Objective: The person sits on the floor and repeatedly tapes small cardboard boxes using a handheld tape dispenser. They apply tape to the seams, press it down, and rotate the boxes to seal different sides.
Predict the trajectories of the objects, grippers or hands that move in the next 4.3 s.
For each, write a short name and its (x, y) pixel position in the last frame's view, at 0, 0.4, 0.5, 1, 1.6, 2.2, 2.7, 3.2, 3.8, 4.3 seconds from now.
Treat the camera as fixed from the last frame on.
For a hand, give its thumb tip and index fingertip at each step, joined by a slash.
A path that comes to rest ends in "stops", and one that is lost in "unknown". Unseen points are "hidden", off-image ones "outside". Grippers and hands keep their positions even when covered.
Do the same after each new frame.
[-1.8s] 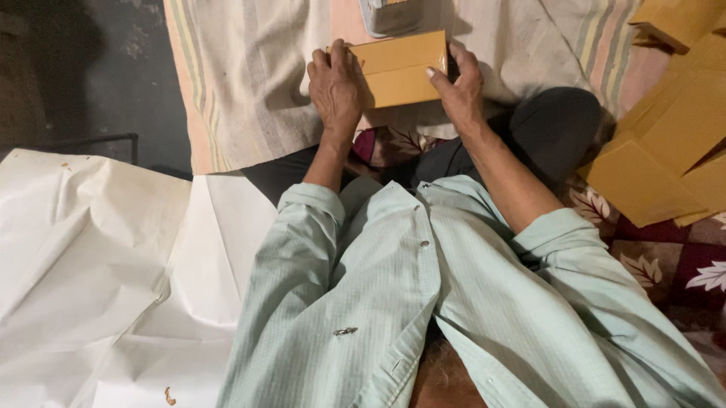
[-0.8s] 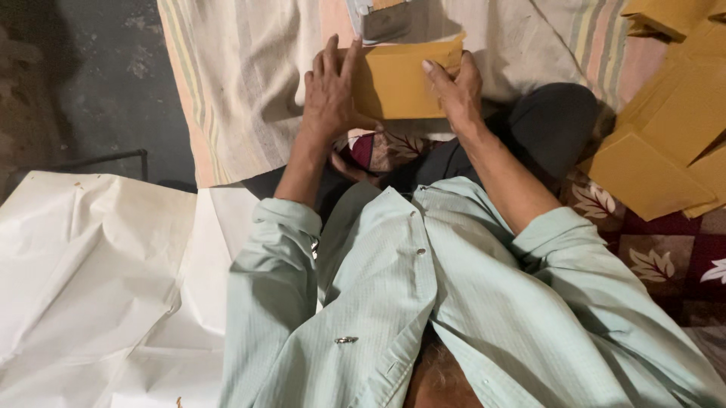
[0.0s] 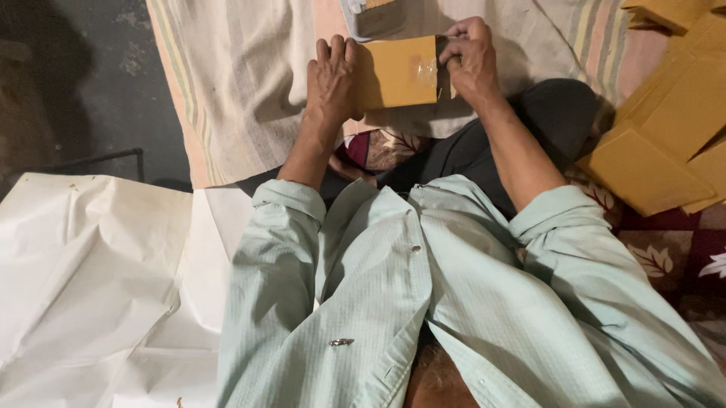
small yellow-brown cardboard box: (383, 74) (383, 72) (383, 72) (382, 65) (381, 62) (381, 65) (376, 78) (374, 72) (375, 70) (368, 60)
left hand: (354, 113)/(345, 38) (356, 115)/(346, 39) (359, 114)/(347, 42) (362, 109)/(344, 43) (357, 107)/(340, 39) (365, 114)/(343, 40) (432, 101)/(429, 23) (429, 96)/(433, 29) (433, 93)/(428, 22) (374, 71)/(334, 36)
right hand: (454, 56)/(445, 53) (448, 54)/(443, 31) (447, 56)/(444, 30) (442, 65)/(459, 19) (440, 49)/(440, 28) (447, 50)/(443, 14) (438, 37)/(442, 26) (443, 69)/(445, 15) (439, 52)/(441, 33) (416, 58)/(423, 23)

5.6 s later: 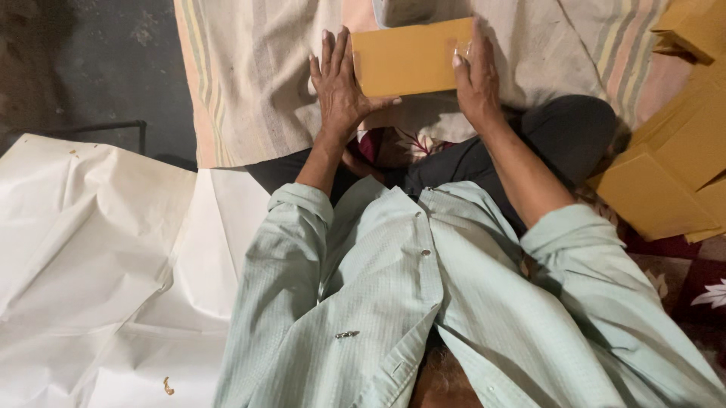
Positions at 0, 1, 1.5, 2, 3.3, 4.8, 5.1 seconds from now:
small yellow-brown cardboard box: (412, 59) (411, 55) (419, 49) (407, 55) (403, 76) (403, 82) (410, 80)
grey tape dispenser with brown tape: (404, 9) (404, 9) hidden hidden outside outside outside
left hand: (401, 103)/(352, 37) (362, 91)/(347, 68) (408, 25)/outside outside (403, 17)/outside (422, 26)/outside (409, 25)/outside
right hand: (458, 58)/(476, 21) (455, 42)/(472, 11) (454, 38)/(471, 2) (445, 45)/(467, 8) (428, 115)/(446, 34) (444, 87)/(445, 35) (433, 116)/(436, 52)

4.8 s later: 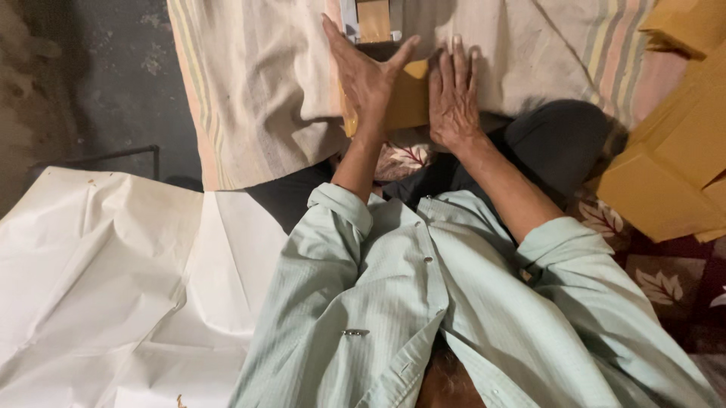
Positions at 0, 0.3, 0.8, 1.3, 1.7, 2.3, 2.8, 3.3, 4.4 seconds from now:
small yellow-brown cardboard box: (399, 97) (405, 96) (411, 120) (440, 91) (438, 116) (422, 106) (449, 137) (414, 101) (396, 111)
left hand: (413, 45)/(323, 21) (401, 45)/(354, 15) (414, 80)/(356, 46) (436, 128)/(370, 58) (406, 119)/(373, 98) (383, 105)/(359, 104) (406, 136)/(387, 112) (340, 114)/(335, 93) (346, 117)/(315, 88)
right hand: (440, 100)/(437, 52) (431, 129)/(428, 68) (452, 148)/(440, 93) (453, 110)/(472, 44) (485, 85)/(507, 55) (447, 79)/(485, 66) (397, 110)/(401, 113) (454, 73)/(493, 22) (457, 133)/(449, 116)

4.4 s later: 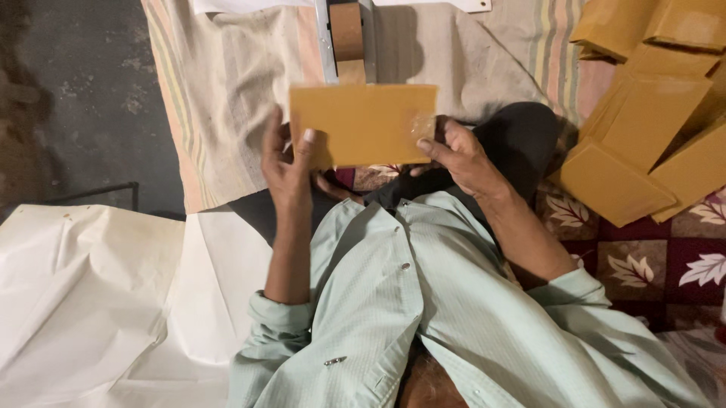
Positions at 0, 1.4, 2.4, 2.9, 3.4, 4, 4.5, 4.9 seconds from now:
small yellow-brown cardboard box: (363, 125) outside hidden hidden hidden hidden hidden hidden
small yellow-brown cardboard box with tape marks: hidden hidden outside (443, 134) (386, 147) (396, 161) (395, 169) (397, 171)
left hand: (316, 132)/(285, 108) (352, 151)/(348, 149) (354, 152)/(350, 149) (401, 115)/(397, 103) (369, 112)/(329, 83) (384, 108)/(367, 106) (376, 117)/(374, 117) (375, 114)/(375, 128)
right hand: (421, 142)/(413, 128) outside outside (460, 130)/(430, 136) (407, 105)/(405, 66) (415, 111)/(419, 85) (416, 109)/(416, 120) (416, 77)/(410, 91)

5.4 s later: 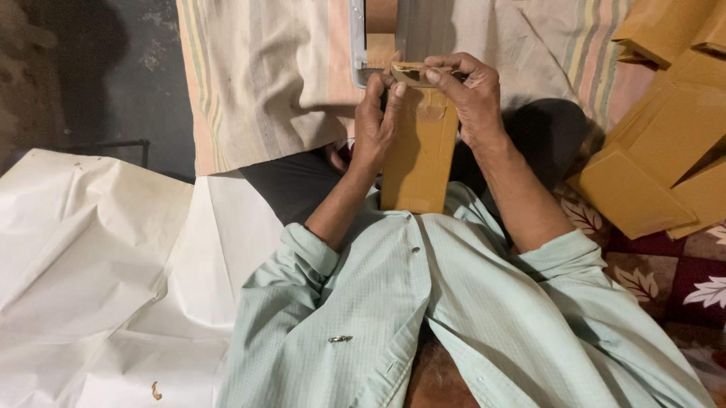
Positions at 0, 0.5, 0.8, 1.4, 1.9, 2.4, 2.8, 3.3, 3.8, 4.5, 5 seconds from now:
small yellow-brown cardboard box with tape marks: (417, 147) (419, 147) (420, 147) (414, 146) (416, 147) (416, 149) (416, 153) (413, 155) (396, 141) (397, 126) (397, 126)
left hand: (403, 84)/(397, 94) (399, 87)/(392, 86) (402, 88)/(401, 62) (404, 87)/(393, 88) (404, 85)/(392, 65) (408, 86)/(416, 69) (406, 111)/(416, 97) (412, 124)/(402, 109) (391, 96)/(378, 84) (388, 79)/(379, 71) (390, 76)/(376, 72)
right hand: (432, 76)/(432, 66) (458, 69)/(429, 79) (434, 86)/(423, 62) (456, 87)/(434, 62) (433, 89)/(428, 80) (436, 90)/(427, 78) (430, 113)/(430, 70) (424, 111)/(423, 93) (430, 50)/(437, 42) (422, 32)/(412, 22) (417, 26)/(423, 31)

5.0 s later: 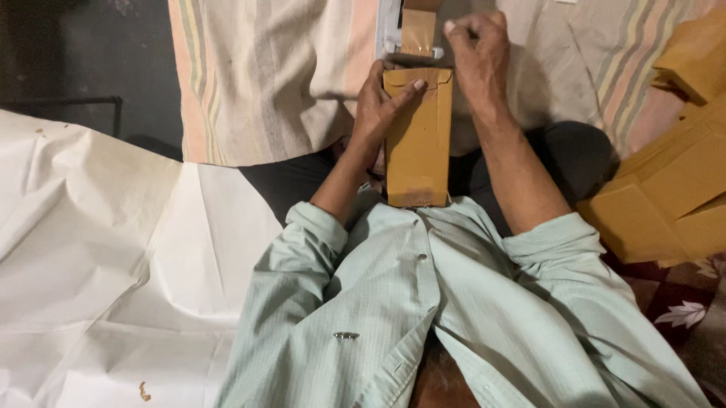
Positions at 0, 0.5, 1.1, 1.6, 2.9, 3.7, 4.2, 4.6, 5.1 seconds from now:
small yellow-brown cardboard box with tape marks: (417, 137) (421, 139) (419, 140) (423, 136) (423, 147) (433, 159) (424, 159) (423, 159) (415, 147)
strip of brown tape: hidden (426, 24) (420, 71) (419, 77) (441, 132) (444, 157) (431, 146) (431, 148) (422, 134)
left hand: (418, 84)/(401, 75) (422, 84)/(405, 79) (408, 103)/(404, 74) (417, 89)/(407, 73) (426, 124)/(405, 86) (429, 163)/(438, 119) (415, 167)/(447, 120) (431, 164)/(440, 119) (419, 146)/(429, 109)
right hand: (450, 28)/(454, 33) (426, 18)/(437, 37) (420, 75)/(416, 88) (415, 81)/(412, 97) (444, 124)/(434, 132) (445, 146)/(440, 154) (425, 160)/(428, 162) (423, 160)/(425, 158) (421, 162)/(422, 166)

